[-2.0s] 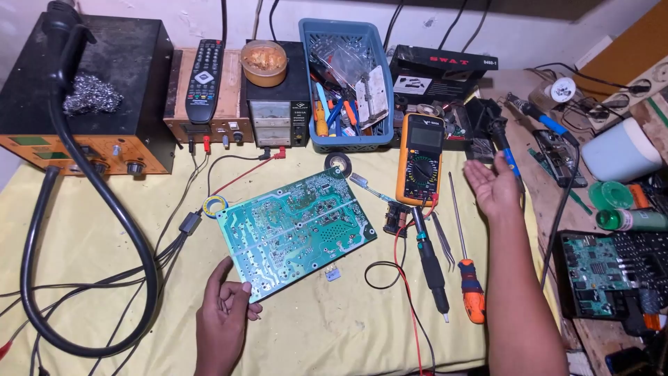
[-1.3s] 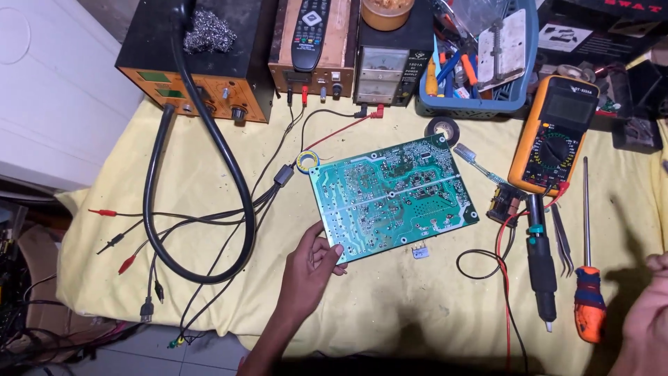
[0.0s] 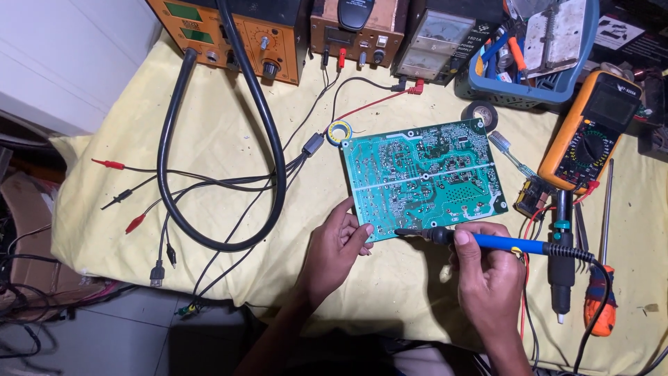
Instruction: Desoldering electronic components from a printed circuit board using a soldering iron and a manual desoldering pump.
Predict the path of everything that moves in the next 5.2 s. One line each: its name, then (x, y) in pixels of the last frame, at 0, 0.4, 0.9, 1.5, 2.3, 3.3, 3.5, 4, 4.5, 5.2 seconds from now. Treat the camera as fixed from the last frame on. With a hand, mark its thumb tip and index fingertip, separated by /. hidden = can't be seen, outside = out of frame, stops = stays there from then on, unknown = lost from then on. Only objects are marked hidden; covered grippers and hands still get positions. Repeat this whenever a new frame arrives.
blue-handled soldering iron: (491, 241) outside outside outside hidden hidden hidden hidden hidden hidden
metal tweezers: (581, 230) (581, 230) (581, 230) (581, 230) hidden (452, 252) (449, 248) stops
left hand: (368, 227)/(360, 200) (367, 229)/(359, 202) (365, 226)/(355, 202) (369, 225)/(359, 200) (373, 224)/(363, 200) (381, 227)/(371, 219) stops
right hand: (462, 233)/(460, 236) outside outside outside unknown

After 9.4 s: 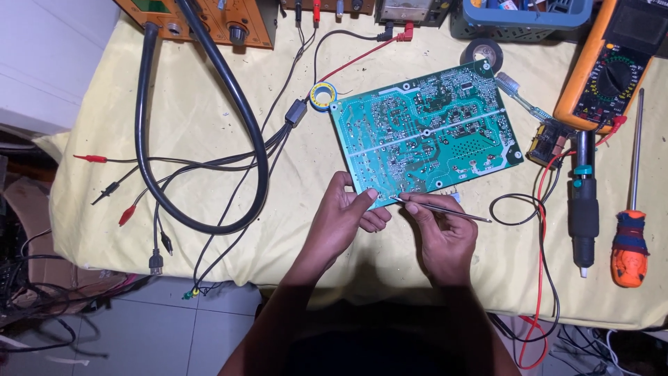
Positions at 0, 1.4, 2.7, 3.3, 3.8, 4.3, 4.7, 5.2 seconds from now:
green printed circuit board: (426, 133) (427, 133) (422, 138) (427, 138) (445, 143) (448, 138) (442, 138) (442, 140)
blue-handled soldering iron: hidden hidden outside outside outside (611, 201) (522, 266) (481, 265)
metal tweezers: (446, 211) (444, 210) outside (646, 153) stops
left hand: (373, 190)/(365, 186) (372, 189)/(365, 185) (390, 194)/(367, 191) (372, 177)/(359, 158) (376, 180)/(362, 144) (375, 173)/(362, 135) (374, 168)/(368, 142) (370, 164)/(370, 148)
right hand: (405, 202)/(408, 199) (404, 203)/(407, 202) outside outside unknown

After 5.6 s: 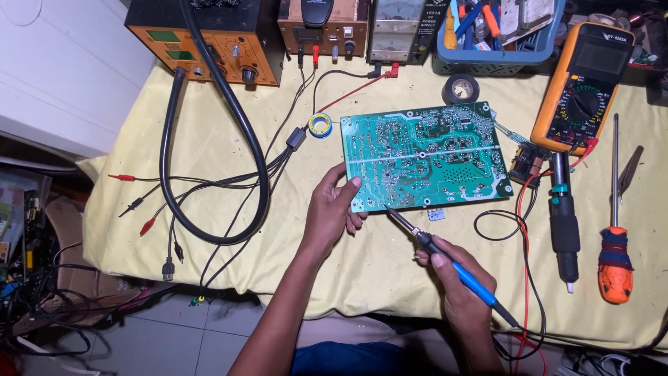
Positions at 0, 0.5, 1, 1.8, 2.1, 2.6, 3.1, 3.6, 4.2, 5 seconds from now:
blue-handled soldering iron: (453, 267) (452, 265) (450, 264) (456, 260) (450, 263) (458, 264) (449, 262) (443, 263) (479, 262) (486, 260)
right hand: (435, 260)/(436, 239) (434, 258)/(434, 237) (434, 258)/(433, 238) (447, 243)/(435, 235) (432, 255)/(435, 239) (444, 258)/(445, 240) (433, 259)/(436, 240) (425, 258)/(427, 241) (475, 256)/(468, 238) (483, 253)/(475, 234)

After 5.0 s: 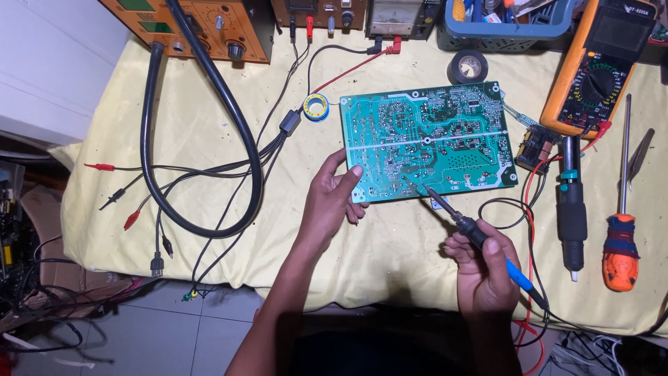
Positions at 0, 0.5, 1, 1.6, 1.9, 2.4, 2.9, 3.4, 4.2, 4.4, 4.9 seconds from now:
green printed circuit board: (428, 141) (428, 140) (430, 140) (446, 135) (448, 135) (442, 134) (436, 134) (436, 133) (445, 134) (446, 135) (451, 136)
left hand: (359, 167)/(357, 150) (354, 167)/(353, 146) (360, 184)/(352, 143) (365, 175)/(359, 129) (367, 176)/(359, 129) (361, 172)/(356, 126) (357, 164)/(359, 129) (354, 162)/(348, 142) (361, 175)/(355, 137) stops

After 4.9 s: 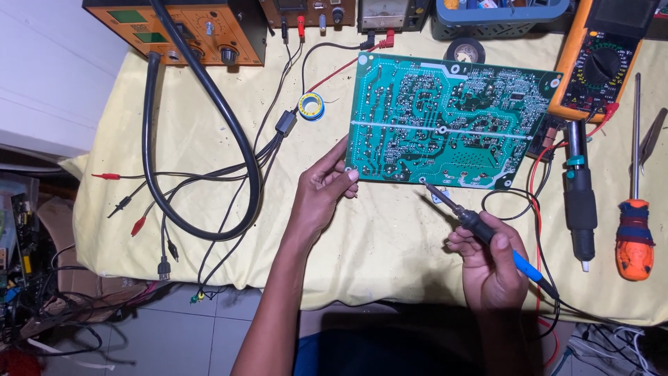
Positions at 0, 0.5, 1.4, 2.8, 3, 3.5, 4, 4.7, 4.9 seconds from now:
green printed circuit board: (446, 127) (443, 127) (439, 126) stops
blue-handled soldering iron: (499, 244) (497, 247) (438, 239) (413, 236) (421, 242) (456, 242) (436, 232) (417, 234) (414, 225)
right hand: (499, 238)/(485, 216) (487, 240)/(482, 217) (412, 223)/(421, 209) (387, 221)/(382, 209) (394, 223)/(390, 211) (430, 226)/(435, 212) (409, 220)/(418, 202) (388, 221)/(387, 205) (383, 209)/(391, 195)

